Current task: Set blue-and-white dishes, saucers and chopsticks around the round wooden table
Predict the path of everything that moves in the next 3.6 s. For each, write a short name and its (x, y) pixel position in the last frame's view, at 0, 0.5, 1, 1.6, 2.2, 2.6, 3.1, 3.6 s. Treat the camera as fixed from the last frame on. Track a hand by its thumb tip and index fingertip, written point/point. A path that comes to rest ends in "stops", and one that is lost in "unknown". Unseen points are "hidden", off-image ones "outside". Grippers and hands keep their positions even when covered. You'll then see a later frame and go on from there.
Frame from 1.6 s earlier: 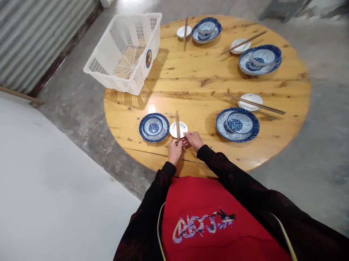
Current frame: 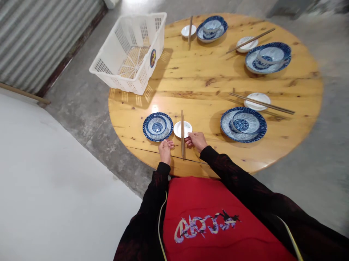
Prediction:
left hand: (165, 136)/(170, 140) (164, 136)/(169, 141) (160, 141)/(163, 145) (158, 137)/(158, 135) (155, 136)/(158, 142) (153, 137)/(157, 143) (176, 172)/(178, 173) (324, 201)/(323, 208)
right hand: (187, 134)/(187, 137) (192, 135)/(191, 139) (198, 158)/(199, 160) (195, 163)/(195, 166) (192, 163)/(193, 165) (194, 170)/(195, 172) (223, 181)/(220, 181) outside/(330, 209)

